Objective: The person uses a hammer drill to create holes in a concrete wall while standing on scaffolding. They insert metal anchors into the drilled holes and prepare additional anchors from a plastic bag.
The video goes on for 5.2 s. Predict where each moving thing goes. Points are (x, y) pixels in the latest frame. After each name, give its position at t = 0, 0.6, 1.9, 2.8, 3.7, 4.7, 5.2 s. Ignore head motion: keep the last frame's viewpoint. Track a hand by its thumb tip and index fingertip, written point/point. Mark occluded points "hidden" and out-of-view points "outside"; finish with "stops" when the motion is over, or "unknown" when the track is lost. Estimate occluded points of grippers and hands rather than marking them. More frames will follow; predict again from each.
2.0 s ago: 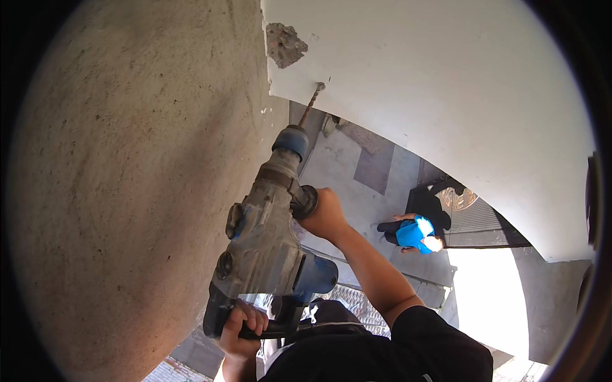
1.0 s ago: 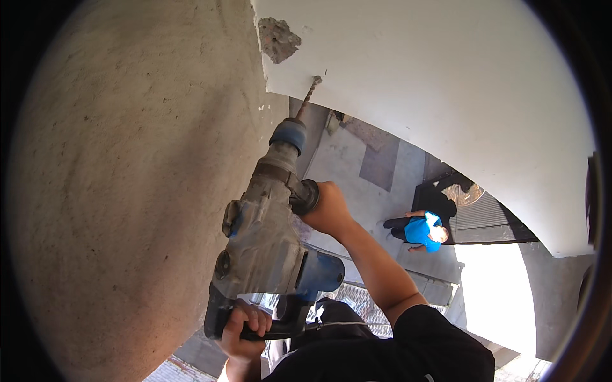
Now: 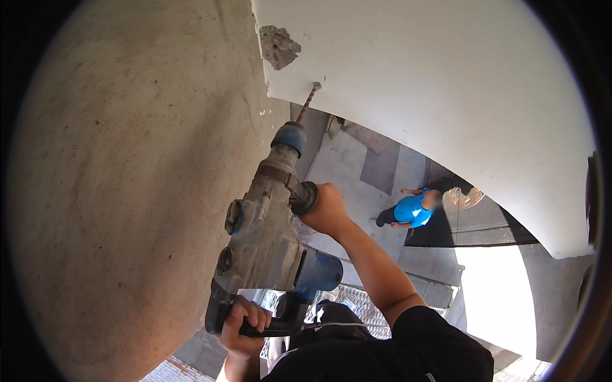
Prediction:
gray and blue hammer drill: (266, 232) (264, 230) (264, 226) (260, 225) (249, 241) (247, 215) (232, 297)
left hand: (236, 308)/(245, 318) (233, 307)/(242, 316) (231, 302)/(240, 312) (226, 298)/(236, 308) (216, 313)/(225, 322) (211, 285)/(220, 294) (210, 364)/(215, 349)
right hand: (293, 202)/(303, 203) (294, 205)/(302, 198) (293, 199)/(303, 196) (291, 198)/(300, 194) (277, 213)/(286, 209) (275, 187)/(284, 187) (257, 264)/(263, 259)

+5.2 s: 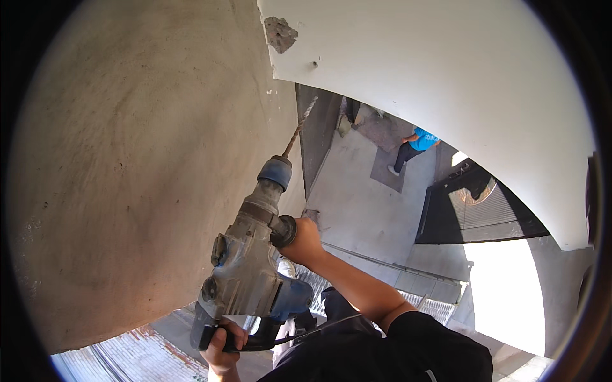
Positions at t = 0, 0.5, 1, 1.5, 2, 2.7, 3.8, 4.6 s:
gray and blue hammer drill: (247, 265) (367, 268) (438, 292) (431, 312) (448, 339) (421, 379) (380, 355) (375, 355)
left hand: (219, 334)/(226, 319) (326, 299)/(327, 280) (377, 299)/(378, 287) (379, 309)/(382, 292) (388, 355)/(395, 340) (310, 327)/(312, 312) (312, 331)/(313, 321) (301, 324)/(301, 313)
right hand: (273, 236)/(278, 230) (317, 269)/(318, 269) (367, 320)/(375, 306) (348, 315)/(362, 303) (368, 354)/(366, 351) outside (356, 355)/(360, 356) (360, 297)/(361, 300)

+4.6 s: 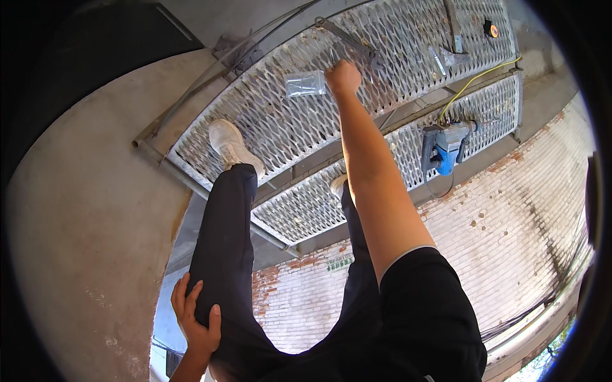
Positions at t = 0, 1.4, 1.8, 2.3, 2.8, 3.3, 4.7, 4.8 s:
right hand: (330, 69)/(337, 70) (136, 315)/(129, 290) (150, 258)/(164, 237) (195, 235)/(210, 219) (207, 244)/(221, 229) (200, 234)/(211, 221) (235, 231)/(248, 221) (222, 237)/(235, 226)

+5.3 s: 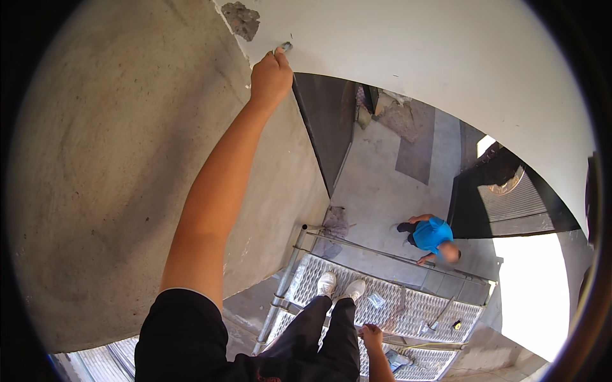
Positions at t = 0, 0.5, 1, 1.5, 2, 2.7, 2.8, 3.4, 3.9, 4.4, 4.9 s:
left hand: (282, 49)/(281, 64) (311, 236)/(302, 232) (296, 301)/(291, 299) (302, 306)/(296, 303) (297, 298)/(288, 297) (346, 294)/(353, 310) (344, 295)/(347, 304) (313, 298)/(312, 295) (313, 330)/(309, 320) (351, 341)/(350, 334) (368, 325)/(367, 315)
right hand: (364, 328)/(363, 327) (374, 307)/(369, 309) outside outside (377, 331)/(372, 332) (339, 321)/(354, 309) (341, 324)/(353, 314) (343, 357)/(345, 351) (354, 381)/(356, 377) (370, 338)/(370, 336) (370, 301)/(372, 303)

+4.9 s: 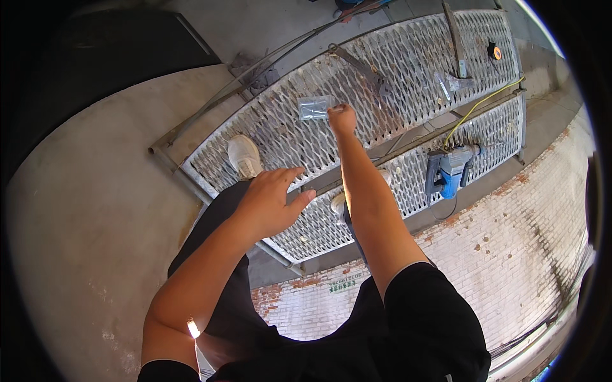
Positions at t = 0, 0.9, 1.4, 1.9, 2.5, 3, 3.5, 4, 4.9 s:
clear plastic bag of anchors: (316, 108) (386, 123) (419, 107) (425, 81) (433, 69) (413, 45) (411, 41) (414, 58) (416, 86)
metal hook anchor bolt: hidden hidden hidden hidden hidden (477, 80) (466, 89) (449, 96) (427, 82)
left hand: (312, 196)/(300, 170) (375, 136)/(378, 105) (389, 116)/(381, 103) (407, 74)/(404, 62) (415, 58)/(419, 50) (393, 36)/(399, 32) (381, 22)/(398, 28) (383, 28)/(397, 37) (375, 20)/(366, 25)
right hand: (326, 111)/(334, 110) (389, 134)/(395, 123) (444, 102)/(426, 100) (445, 97)/(434, 85) (455, 82)/(442, 74) (503, 90)/(493, 89) (479, 75)/(470, 78) (450, 69)/(438, 74) (412, 85)/(414, 85)

